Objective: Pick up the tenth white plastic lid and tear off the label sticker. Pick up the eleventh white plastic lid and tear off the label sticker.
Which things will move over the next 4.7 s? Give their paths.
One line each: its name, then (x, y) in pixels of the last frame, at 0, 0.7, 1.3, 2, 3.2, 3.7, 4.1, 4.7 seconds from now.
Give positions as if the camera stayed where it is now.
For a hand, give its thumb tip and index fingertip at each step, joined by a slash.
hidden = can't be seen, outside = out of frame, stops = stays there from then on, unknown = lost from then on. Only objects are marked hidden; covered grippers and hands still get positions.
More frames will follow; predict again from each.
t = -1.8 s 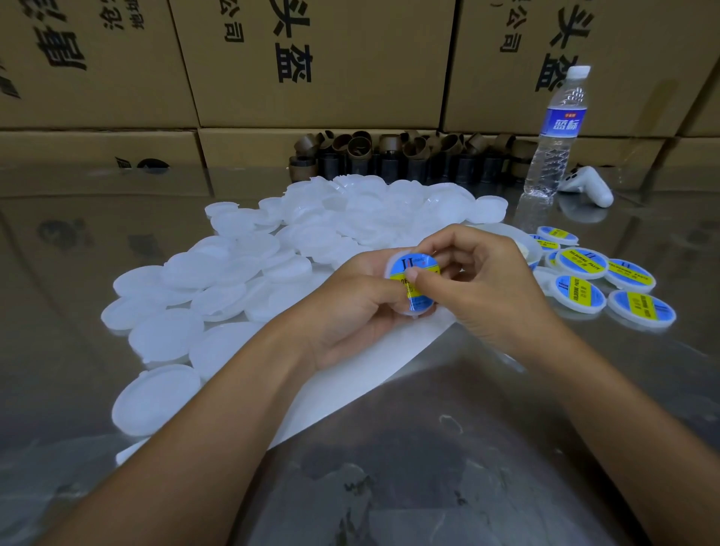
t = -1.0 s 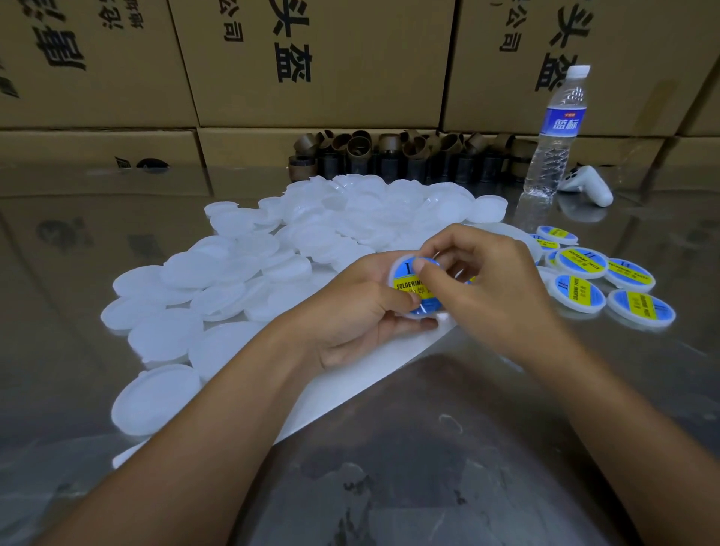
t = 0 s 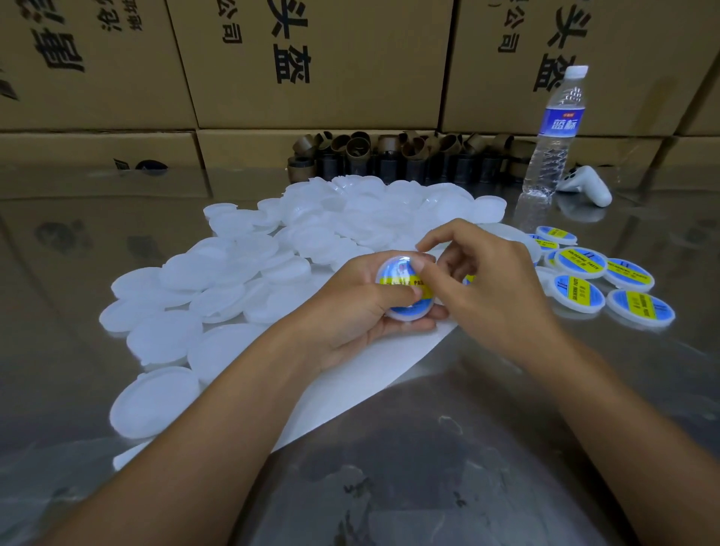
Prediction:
white plastic lid with label: (405, 288) (391, 264) (392, 262) (538, 204) (604, 270) stops
white plastic lid: hidden hidden hidden hidden hidden hidden (348, 269) (374, 232)
left hand: (422, 291)/(443, 269) (422, 265)/(424, 235) (390, 227)/(418, 228) (360, 223)/(373, 217) (358, 278)/(370, 243) (362, 278)/(366, 251) (361, 281)/(345, 238) (370, 237)/(360, 213)
right hand: (412, 259)/(417, 254) (422, 241)/(416, 264) (404, 261)/(410, 255) (562, 198)/(556, 187) (508, 215)/(514, 190) (486, 231)/(482, 208) (479, 234)/(473, 212) (461, 236)/(458, 214)

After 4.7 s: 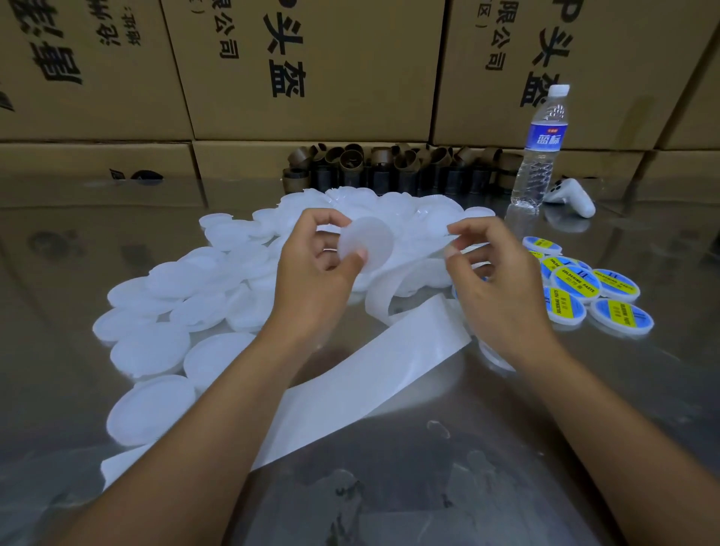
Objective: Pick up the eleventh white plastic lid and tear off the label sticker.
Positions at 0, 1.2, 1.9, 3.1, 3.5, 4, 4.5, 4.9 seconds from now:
white plastic lid: (366, 243) (362, 254) (350, 263) (350, 269) (354, 280) (341, 268) (353, 269) (354, 261)
round blue and yellow sticker: hidden hidden hidden hidden (403, 283) (384, 272) (397, 277) (401, 275)
round blue and yellow sticker: hidden hidden hidden hidden (451, 251) (422, 253) (440, 268) (438, 267)
label roll with white backing strip: (394, 356) (394, 356) (385, 363) (395, 378) (394, 379) (391, 376) (394, 385) (394, 385)
left hand: (362, 248)/(351, 225) (371, 242)/(385, 229) (355, 242)/(366, 222) (388, 246)/(389, 257) (389, 270)/(386, 263) (381, 263)/(371, 244) (398, 269)/(390, 247) (381, 252)/(393, 242)
right hand: (449, 247)/(445, 227) (514, 245)/(512, 223) (451, 274)/(412, 252) (396, 277)/(391, 274) (386, 295)/(379, 285) (436, 244)/(431, 251) (401, 277)/(406, 240) (404, 276)/(396, 223)

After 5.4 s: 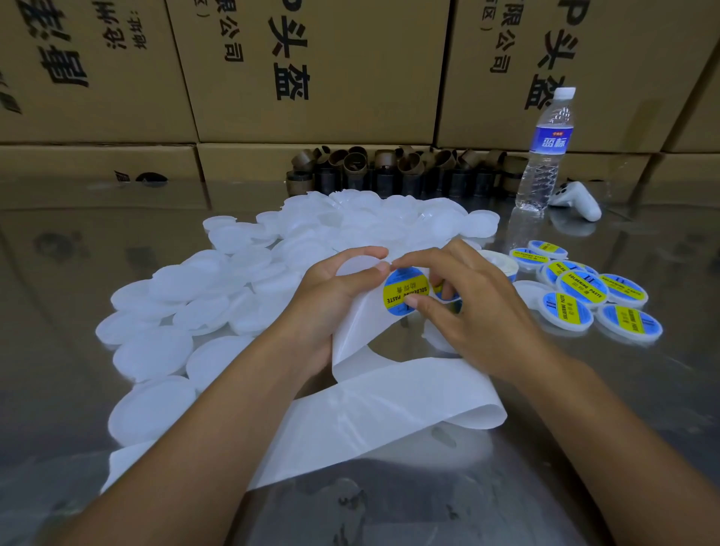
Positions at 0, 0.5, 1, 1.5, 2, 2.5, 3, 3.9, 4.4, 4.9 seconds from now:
white plastic lid: (359, 271) (356, 273) (355, 278) (347, 279) (322, 257) (336, 247) (369, 264) stops
round blue and yellow sticker: (406, 290) (406, 294) (412, 300) (430, 249) (452, 184) (442, 212) (379, 252) (372, 260) stops
round blue and yellow sticker: (446, 293) (448, 294) (452, 292) (438, 272) (436, 263) (440, 260) stops
label roll with white backing strip: (399, 400) (398, 400) (400, 399) (400, 396) (396, 389) (385, 407) stops
left hand: (388, 266)/(391, 253) (386, 272)/(385, 262) (386, 276)/(379, 262) (381, 274)/(372, 260) (368, 229)/(337, 223) (306, 204)/(341, 206) (334, 220)/(389, 234) (328, 220)/(386, 228) (381, 243)/(391, 222) (382, 244)/(391, 221)
right hand: (406, 291)/(390, 261) (406, 293)/(386, 260) (407, 287)/(402, 282) (448, 264)/(446, 270) (476, 231)/(467, 201) (450, 238)/(445, 227) (402, 272)/(390, 267) (384, 289)/(382, 288) (384, 285)/(379, 285) (385, 287)/(374, 284)

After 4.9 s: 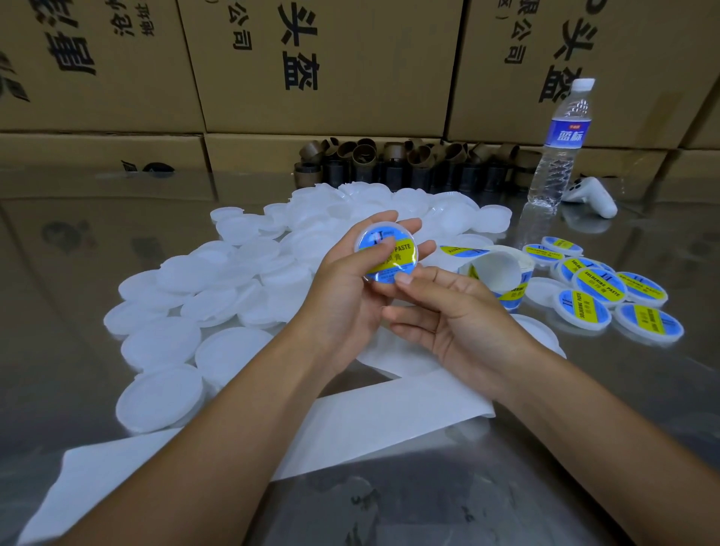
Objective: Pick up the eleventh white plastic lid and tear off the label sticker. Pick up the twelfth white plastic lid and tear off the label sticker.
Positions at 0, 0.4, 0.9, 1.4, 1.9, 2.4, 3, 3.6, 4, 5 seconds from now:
white plastic lid: (385, 253) (380, 251) (390, 257) (395, 256) (419, 251) (409, 262) (412, 252) (402, 262) (498, 209) hidden
round blue and yellow sticker: (387, 252) (381, 250) (390, 256) (395, 256) (419, 251) (409, 261) (412, 251) (402, 260) (498, 209) hidden
left hand: (396, 237)/(406, 213) (393, 235)/(400, 213) (399, 234)/(412, 220) (402, 234)/(419, 220) (414, 258)/(423, 235) (397, 235)/(410, 259) (408, 251)/(411, 242) (393, 227)/(402, 247) (349, 216)/(357, 216) (335, 274)/(336, 252)
right hand: (400, 281)/(388, 278) (399, 271)/(386, 273) (400, 259)/(399, 284) (397, 268)/(393, 277) (443, 233)/(411, 269) (414, 253)/(415, 269) (425, 249)/(415, 255) (417, 253)/(417, 249) (514, 212)/(514, 201) (558, 242)/(564, 216)

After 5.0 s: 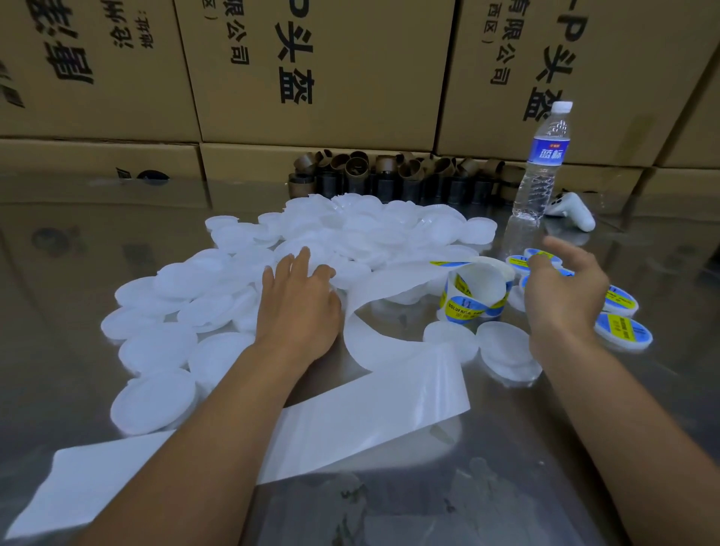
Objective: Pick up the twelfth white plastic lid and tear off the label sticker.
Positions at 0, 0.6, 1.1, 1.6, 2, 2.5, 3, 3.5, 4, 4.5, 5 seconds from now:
white plastic lid: hidden hidden (363, 229) (410, 244) (419, 244) (387, 284) (358, 272) (364, 280) (371, 301) (367, 295) (368, 294)
round blue and yellow sticker: (449, 263) (449, 263) (449, 263) (449, 263) (449, 263) (449, 263) (449, 263) (441, 268) (413, 284) (405, 278) (408, 274)
left hand: (328, 282)/(330, 261) (326, 277)/(328, 274) (333, 226)/(354, 227) (378, 240)/(401, 242) (405, 256)/(419, 255) (391, 246)/(417, 238) (359, 236)/(372, 240) (367, 235)/(385, 247) (405, 268)/(408, 275) (401, 264)/(399, 266) (406, 271)/(402, 263)
right hand: (536, 254)/(542, 230) (517, 258)/(517, 237) (505, 254)/(497, 231) (424, 256)/(420, 250) (435, 244)/(435, 231) (430, 255)/(422, 232) (470, 273)/(471, 248) (468, 283)/(453, 261) (439, 282)/(427, 269) (444, 268)/(413, 246) (418, 276)/(405, 260)

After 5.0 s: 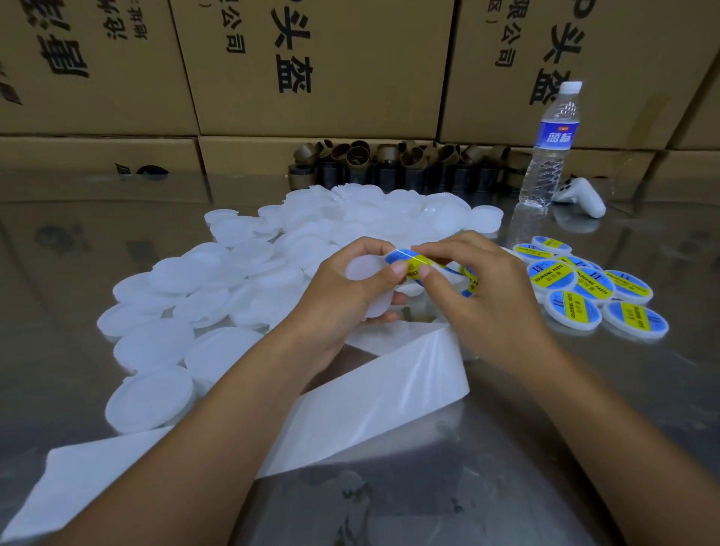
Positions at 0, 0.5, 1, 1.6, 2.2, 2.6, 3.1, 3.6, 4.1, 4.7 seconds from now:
white plastic lid: (369, 286) (369, 286) (365, 287) (361, 285) (368, 269) (385, 282) (389, 291) (393, 298) (396, 299) (399, 298)
round blue and yellow sticker: (409, 263) (416, 262) (427, 269) (448, 233) (474, 189) (437, 234) (409, 282) (398, 303) (401, 301) (404, 301)
left hand: (408, 261)/(403, 253) (393, 247)/(401, 255) (390, 258)/(398, 265) (383, 254)/(391, 264) (358, 229)/(387, 247) (370, 233)/(408, 258) (372, 240)/(411, 266) (378, 240)/(423, 274) (374, 238)/(428, 275) (376, 239)/(430, 278)
right hand: (420, 266)/(407, 249) (432, 259)/(416, 243) (444, 260)/(432, 253) (446, 263)/(446, 273) (469, 229)/(487, 176) (448, 240)/(437, 212) (417, 268)/(392, 264) (403, 284)/(371, 289) (397, 288)/(371, 287) (393, 289)/(373, 288)

